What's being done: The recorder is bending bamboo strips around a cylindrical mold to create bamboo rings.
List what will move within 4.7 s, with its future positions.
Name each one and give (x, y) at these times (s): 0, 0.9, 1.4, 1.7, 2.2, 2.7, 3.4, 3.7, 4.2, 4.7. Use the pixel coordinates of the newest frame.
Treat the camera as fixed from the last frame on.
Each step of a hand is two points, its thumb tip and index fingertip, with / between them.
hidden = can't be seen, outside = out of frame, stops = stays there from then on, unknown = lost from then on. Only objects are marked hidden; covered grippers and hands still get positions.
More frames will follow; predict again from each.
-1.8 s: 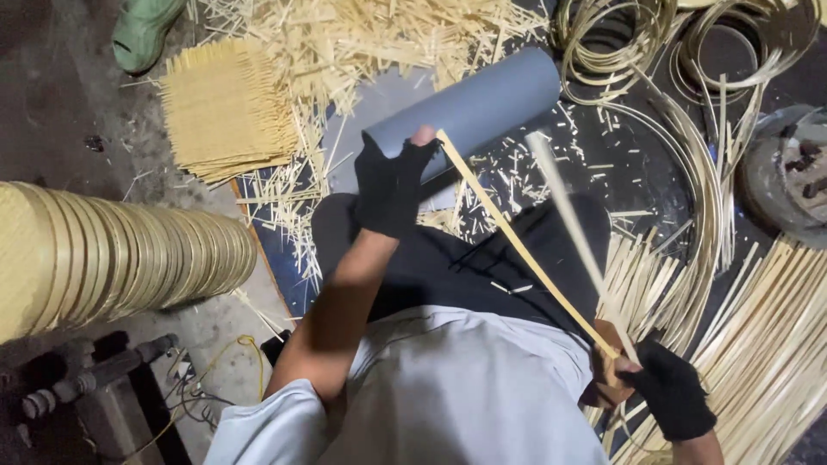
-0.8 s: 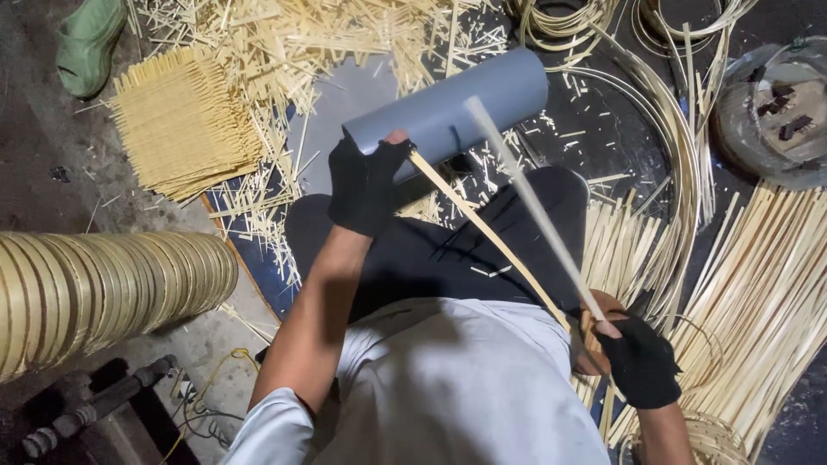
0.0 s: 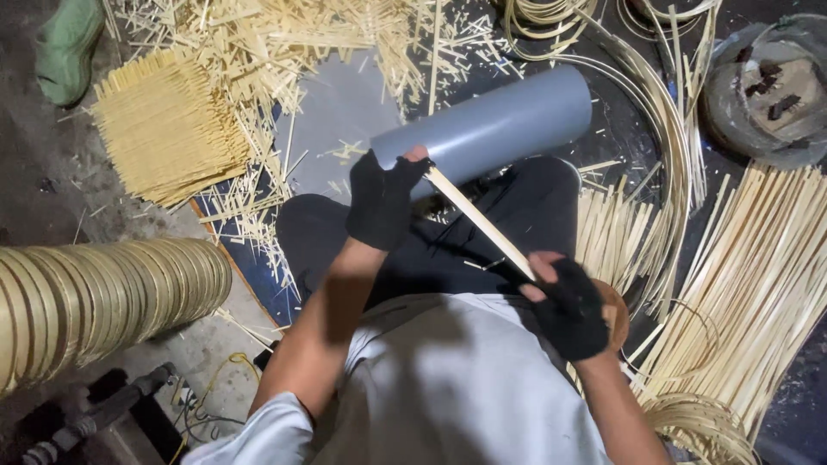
gray plastic pipe mold: (482, 130) (485, 158) (489, 149) (549, 126) (563, 124) (534, 60) (525, 61) (608, 325) (566, 163) (596, 137)
pair of bamboo strips: (504, 245) (477, 225) (476, 224) (484, 231) (591, 143) (535, 131) (496, 130) (549, 268) (567, 164) (584, 149)
left hand: (421, 154)/(416, 152) (412, 181)/(425, 166) (423, 168)/(431, 167) (462, 210)/(441, 159) (550, 172)/(503, 126) (484, 89)/(461, 75) (456, 122)/(444, 90) (517, 242)/(526, 225) (560, 231)/(564, 194) (543, 177)/(521, 154)
right hand: (530, 282)/(534, 261) (509, 281)/(506, 253) (516, 282)/(507, 248) (542, 283)/(535, 256) (606, 213)/(598, 191) (541, 264)/(556, 216) (516, 264)/(530, 234) (584, 231)/(587, 202) (585, 206)/(581, 204) (569, 160)/(548, 139)

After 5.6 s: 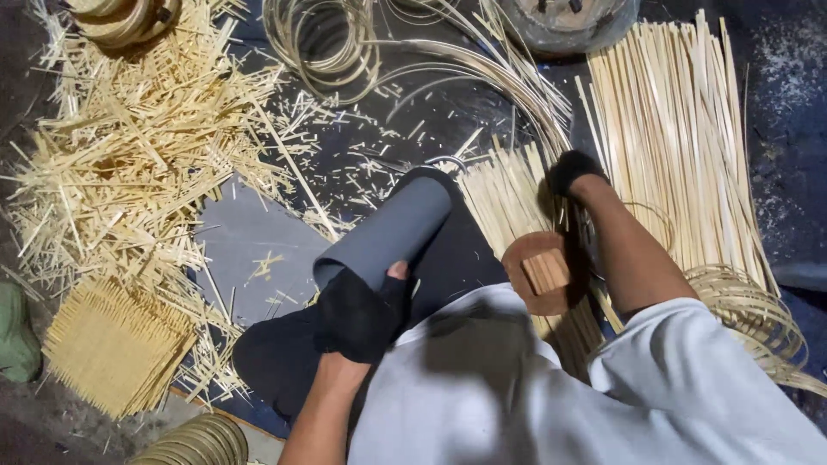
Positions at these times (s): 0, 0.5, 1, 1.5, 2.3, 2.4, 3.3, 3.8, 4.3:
gray plastic pipe mold: (385, 235) (396, 233) (400, 237) (396, 233) (381, 232) (377, 231) (225, 209) (222, 217) (266, 207)
pair of bamboo strips: hidden hidden hidden hidden hidden (706, 201) (392, 257) (398, 253) (393, 267)
thin curled bamboo strip: (633, 243) (641, 240) (673, 246) (699, 313) hidden hidden hidden hidden hidden
left hand: (404, 264)/(380, 264) (407, 259)/(397, 247) (406, 261)/(385, 249) (399, 255)/(383, 246) (383, 256)/(366, 250) (369, 255)/(352, 248) (209, 260)/(208, 249) (212, 263)/(221, 256) (236, 258)/(237, 247)
right hand: (548, 173)/(556, 173) (656, 226)/(677, 227) (719, 270)/(738, 278) (728, 269)/(737, 269) (679, 250)/(689, 256) (698, 248)/(703, 262) (520, 278)/(543, 280) (555, 271)/(555, 264) (491, 280)/(491, 268)

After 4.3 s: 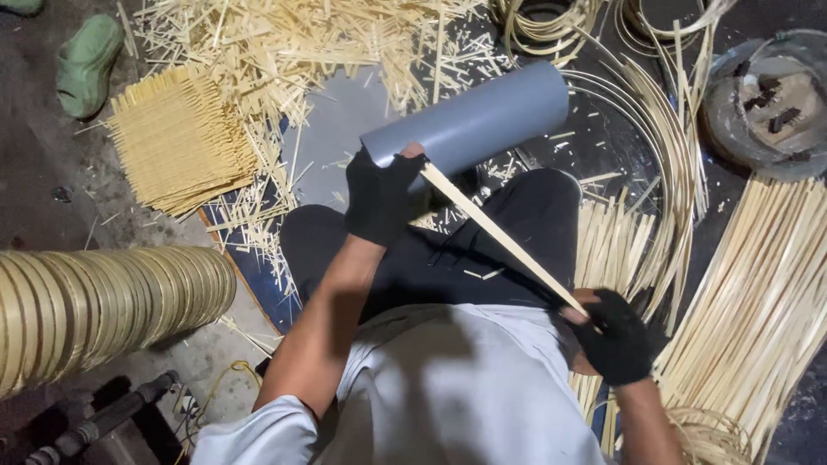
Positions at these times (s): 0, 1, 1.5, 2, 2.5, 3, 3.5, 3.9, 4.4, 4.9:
gray plastic pipe mold: (465, 123) (480, 138) (488, 150) (652, 384) (571, 102) (546, 186) (593, 163) (566, 152) (542, 204) (528, 199)
pair of bamboo strips: (510, 245) (482, 233) (474, 227) (532, 338) (501, 165) (561, 186) (590, 169) (596, 131) (689, 361) outside
left hand: (415, 147)/(408, 139) (413, 166)/(418, 155) (409, 168)/(418, 169) (498, 265)/(488, 202) (464, 132)/(461, 117) (547, 241)/(521, 229) (561, 201)/(507, 162) (555, 206)/(543, 177) (541, 239)/(524, 230) (522, 227)/(498, 218)
right hand: (567, 314)/(573, 304) (520, 298)/(522, 267) (516, 288)/(512, 265) (610, 266)/(604, 247) (543, 257)/(545, 229) (580, 226)/(576, 211) (560, 190)/(555, 162) (553, 197)/(559, 186) (673, 249)/(674, 251) (668, 352)/(701, 360)

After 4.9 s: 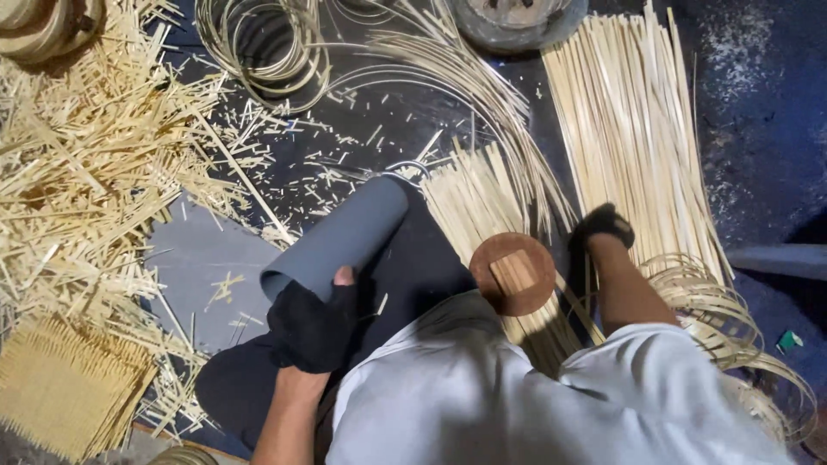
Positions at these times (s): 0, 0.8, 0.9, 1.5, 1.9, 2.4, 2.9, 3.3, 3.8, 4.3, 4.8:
gray plastic pipe mold: (336, 242) (324, 247) (311, 245) (133, 227) (163, 230) (175, 237) (201, 231) (220, 232) (252, 230) (298, 227) (481, 259)
pair of bamboo strips: hidden (635, 181) (638, 146) (350, 267) (365, 286) (349, 280) (356, 278) (337, 291) (301, 309) (305, 298) (372, 308)
left hand: (347, 271)/(326, 274) (321, 273)/(308, 278) (291, 267)/(281, 269) (117, 279)/(124, 275) (159, 280)/(145, 275) (157, 286)/(164, 280) (182, 284)/(182, 273) (183, 284)/(193, 272) (216, 278)/(218, 273) (262, 288)/(253, 273) (342, 290)/(303, 248)
right hand: (574, 234)/(601, 220) (628, 230)/(636, 243) (631, 229)/(633, 249) (499, 268)/(508, 269) (507, 252)/(506, 244) (491, 264)/(504, 265) (483, 266)/(501, 270) (452, 281)/(455, 270) (387, 303)/(369, 279) (386, 301)/(367, 282) (434, 248)/(421, 252)

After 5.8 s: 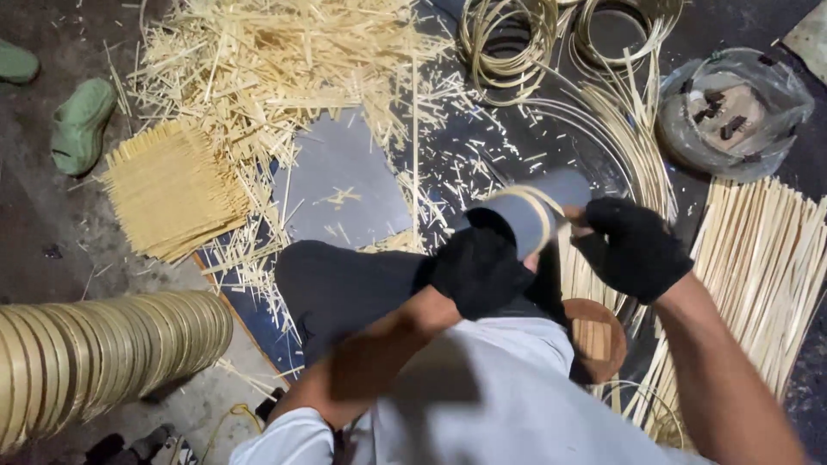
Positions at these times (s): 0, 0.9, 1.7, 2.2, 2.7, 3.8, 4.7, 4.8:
gray plastic pipe mold: (523, 217) (544, 156) (474, 217) (474, 214) (468, 218) (465, 218) (460, 215) (451, 211)
pair of bamboo strips: (532, 207) (515, 164) (683, 384) outside hidden hidden hidden hidden
left hand: (531, 254)/(536, 225) (523, 194)/(465, 162) (462, 240)/(443, 239) (462, 228)/(439, 233) (454, 232)/(436, 239) (451, 230)/(434, 232) (440, 223)/(423, 224) (427, 216)/(417, 222)
right hand: (574, 231)/(576, 227) (534, 206)/(533, 200) (661, 259)/(670, 273) (655, 364)/(676, 366) (679, 368)/(687, 375) (671, 365)/(692, 375) (724, 392)/(726, 399) (732, 393)/(741, 404)

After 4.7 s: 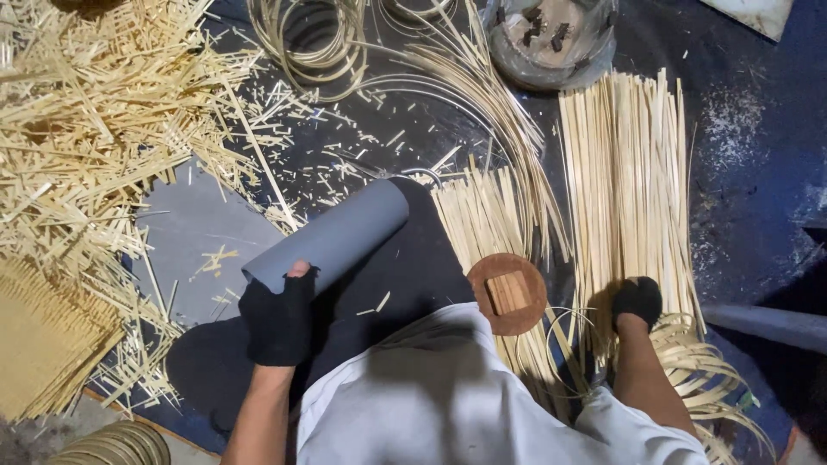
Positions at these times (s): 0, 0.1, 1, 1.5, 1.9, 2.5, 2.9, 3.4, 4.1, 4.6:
gray plastic pipe mold: (327, 240) (315, 239) (254, 236) (191, 174) (113, 179) (126, 197) (140, 193) (237, 174) (326, 171) (337, 191)
pair of bamboo strips: hidden (641, 221) (650, 187) (422, 162) (348, 257) (338, 263) (342, 264) (372, 272) (401, 271) (388, 278)
left hand: (304, 261)/(293, 263) (288, 259)/(285, 264) (216, 261)/(215, 265) (148, 229)/(138, 229) (80, 243)/(84, 237) (101, 246)/(95, 247) (108, 245)/(105, 247) (191, 225)/(193, 228) (260, 197)/(235, 216) (227, 179)/(229, 184)
right hand: (626, 277)/(630, 281) (631, 276)/(641, 282) (621, 265)/(628, 269) (510, 251)/(505, 249) (478, 288)/(478, 291) (483, 269)/(491, 268) (480, 275)/(490, 276) (415, 285)/(419, 271) (424, 283)/(407, 259) (374, 279)/(391, 312)

